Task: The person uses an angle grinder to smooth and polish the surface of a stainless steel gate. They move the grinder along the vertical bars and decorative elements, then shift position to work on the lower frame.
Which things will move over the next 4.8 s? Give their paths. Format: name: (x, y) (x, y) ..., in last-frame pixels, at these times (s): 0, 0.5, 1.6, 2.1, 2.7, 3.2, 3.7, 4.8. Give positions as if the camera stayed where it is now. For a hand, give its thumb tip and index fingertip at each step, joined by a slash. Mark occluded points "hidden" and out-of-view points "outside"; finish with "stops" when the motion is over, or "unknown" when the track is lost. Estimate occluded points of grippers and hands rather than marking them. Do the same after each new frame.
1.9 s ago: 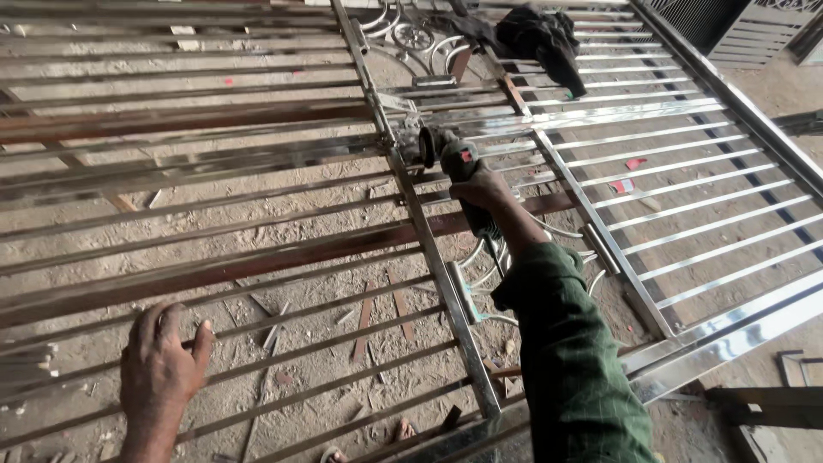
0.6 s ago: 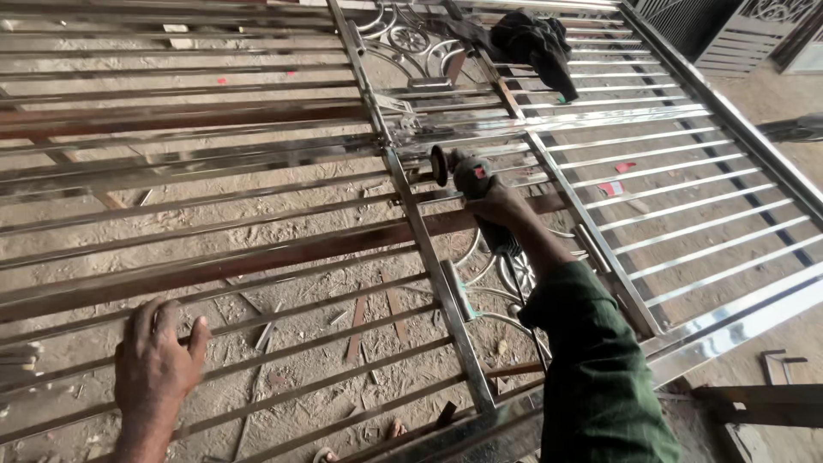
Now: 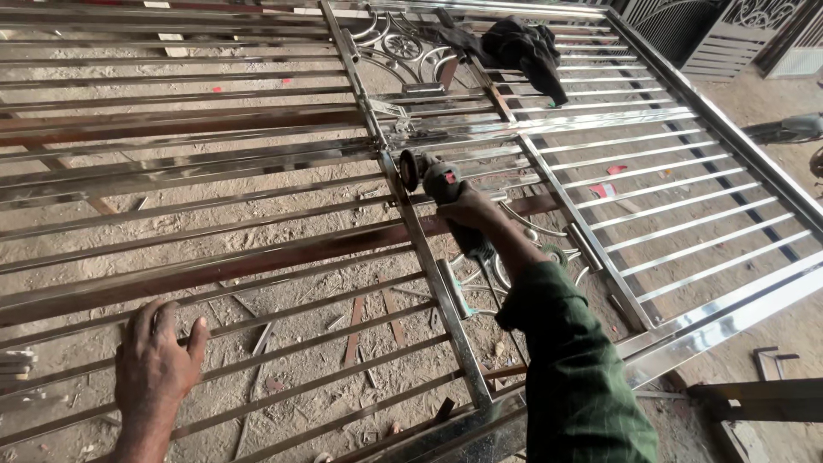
corded angle grinder: (447, 189) (449, 191) (469, 219) (450, 195) (529, 188) (537, 202) (474, 209) (450, 181)
left hand: (201, 321)/(167, 302) (200, 326)/(166, 306) (203, 322)/(170, 303) (201, 322)/(168, 304) (547, 273)/(500, 252) (570, 241)/(554, 242) (497, 262)/(455, 231) (478, 230)/(439, 204)
right hand: (445, 213)/(454, 194) (440, 216)/(451, 197) (459, 245)/(470, 227) (443, 219)/(460, 197) (528, 213)/(520, 194) (543, 208)/(510, 211) (476, 219)/(457, 218) (441, 191)/(433, 187)

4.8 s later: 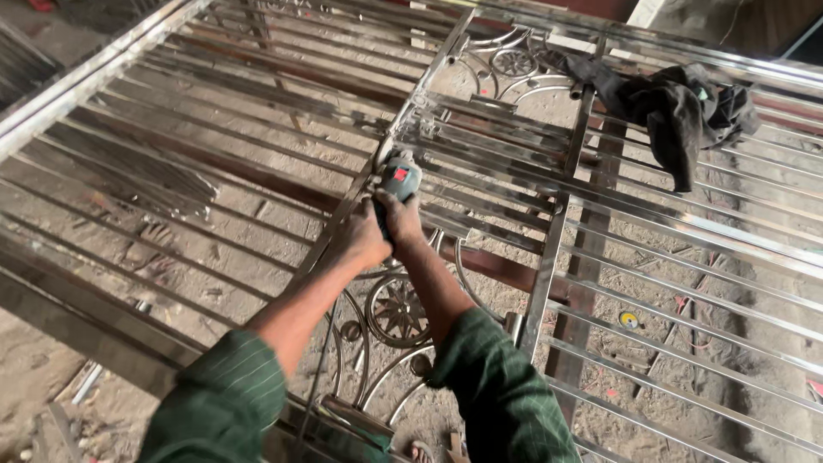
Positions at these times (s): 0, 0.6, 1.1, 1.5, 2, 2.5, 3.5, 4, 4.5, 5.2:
corded angle grinder: (397, 188) (393, 190) (380, 207) (376, 210) (392, 189) (388, 200) (391, 195) (403, 176) (374, 218) (380, 199)
left hand: (383, 246)/(365, 200) (370, 246)/(356, 196) (352, 273)/(337, 218) (349, 278)/(332, 220) (378, 250)/(357, 203) (370, 260)/(352, 219) (373, 258)/(352, 207) (386, 230)/(367, 188) (349, 288)/(328, 231) (368, 262)/(349, 200)
right hand: (380, 192)/(396, 191) (373, 192)/(396, 191) (359, 211)/(382, 216) (353, 219)/(399, 213) (377, 198)/(408, 185) (372, 211)/(408, 198) (371, 202)/(406, 192) (385, 180)/(414, 173) (363, 216)/(356, 219) (369, 198)/(362, 203)

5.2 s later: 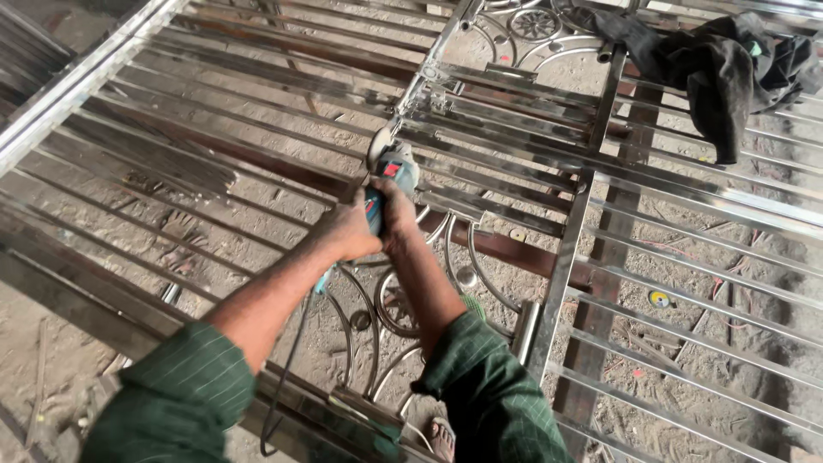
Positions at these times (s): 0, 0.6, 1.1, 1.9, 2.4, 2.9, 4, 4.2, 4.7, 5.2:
corded angle grinder: (387, 180) (411, 141) (382, 196) (270, 242) (331, 217) (405, 191) (369, 185) (370, 191) (379, 182) (392, 158)
left hand: (375, 246)/(354, 182) (397, 200)/(380, 147) (371, 264)/(345, 200) (279, 325)/(231, 258) (319, 297)/(295, 219) (413, 261)/(394, 237) (362, 225)/(379, 227) (367, 235)/(384, 235) (366, 221)/(391, 219) (378, 195)/(399, 197)
right hand: (375, 179)/(369, 184) (397, 138)/(393, 146) (369, 193)/(363, 199) (272, 256)/(271, 233) (327, 217)/(319, 214) (390, 190)/(394, 188) (367, 188)/(389, 183) (368, 191)/(390, 179) (377, 188)/(397, 171) (394, 163)/(416, 157)

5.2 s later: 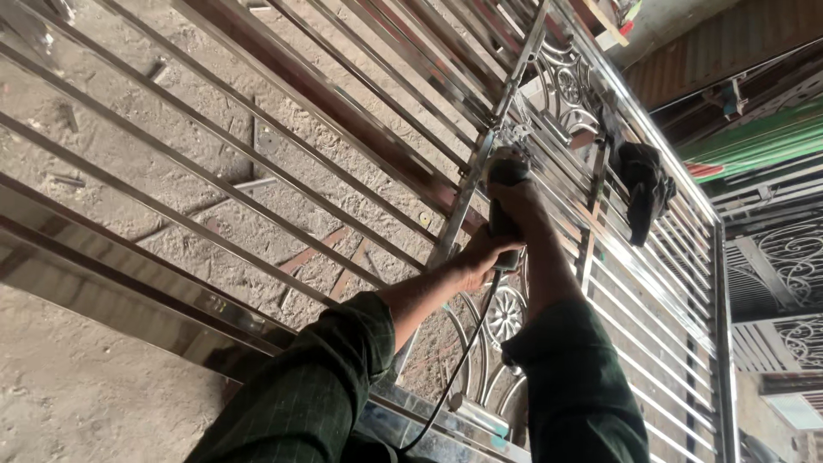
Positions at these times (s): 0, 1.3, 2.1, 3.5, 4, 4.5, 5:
corded angle grinder: (508, 195) (514, 180) (510, 184) (592, 337) (563, 334) (538, 361) (526, 391)
left hand: (529, 243)/(522, 240) (531, 222)/(521, 220) (531, 230)/(519, 228) (550, 397)/(537, 344) (526, 404)/(508, 352) (516, 438)/(492, 381) outside/(478, 413)
right hand: (492, 192)/(502, 190) (500, 173)/(509, 169) (498, 181)/(508, 178) (604, 355)/(593, 330) (571, 351)/(560, 331) (543, 386)/(525, 356) (523, 408)/(521, 378)

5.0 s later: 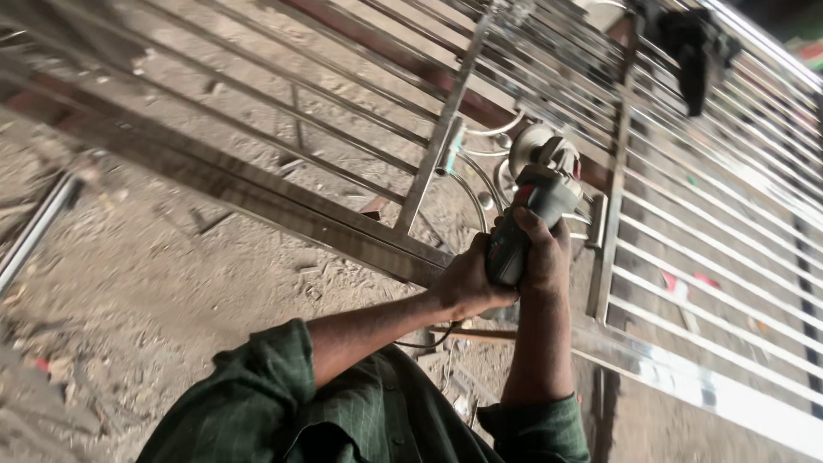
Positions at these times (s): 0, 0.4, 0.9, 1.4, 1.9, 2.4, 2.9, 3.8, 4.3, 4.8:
corded angle grinder: (530, 210) (511, 204) (481, 181) (482, 177) (482, 176) (486, 178) (490, 150) (477, 146) (494, 163) (485, 147)
left hand: (514, 301)/(493, 250) (527, 269)/(515, 246) (499, 239)/(498, 225) (493, 233)/(487, 219) (496, 231)/(494, 220) (495, 235)/(496, 224) (509, 198)/(510, 193) (496, 200)/(494, 191) (509, 213)/(511, 200) (499, 201)/(500, 191)
right hand: (521, 215)/(526, 202) (495, 198)/(557, 165) (467, 181)/(522, 144) (465, 175)/(526, 145) (468, 173)/(526, 146) (469, 176)/(529, 148) (476, 149)/(526, 112) (466, 146)/(520, 112) (481, 165)/(538, 125) (470, 149)/(521, 107)

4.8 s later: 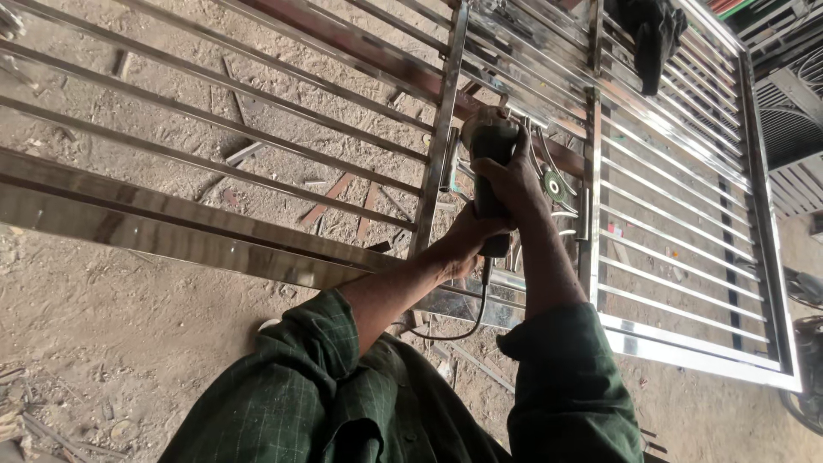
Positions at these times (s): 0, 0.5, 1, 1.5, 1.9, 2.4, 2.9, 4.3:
corded angle grinder: (492, 165) (486, 172) (490, 200) (481, 187) (486, 198) (487, 192) (490, 190) (481, 168)
left hand: (515, 224)/(509, 208) (514, 230)/(496, 212) (513, 260)/(505, 241) (494, 254)/(488, 235) (509, 261)/(505, 242) (511, 254)/(502, 235) (513, 256)/(508, 238) (513, 230)/(507, 217)
right hand: (478, 167)/(523, 118) (475, 172)/(523, 130) (476, 199)/(529, 158) (464, 186)/(523, 150) (471, 199)/(527, 156) (473, 194)/(528, 151) (474, 192)/(528, 149) (469, 171)/(519, 128)

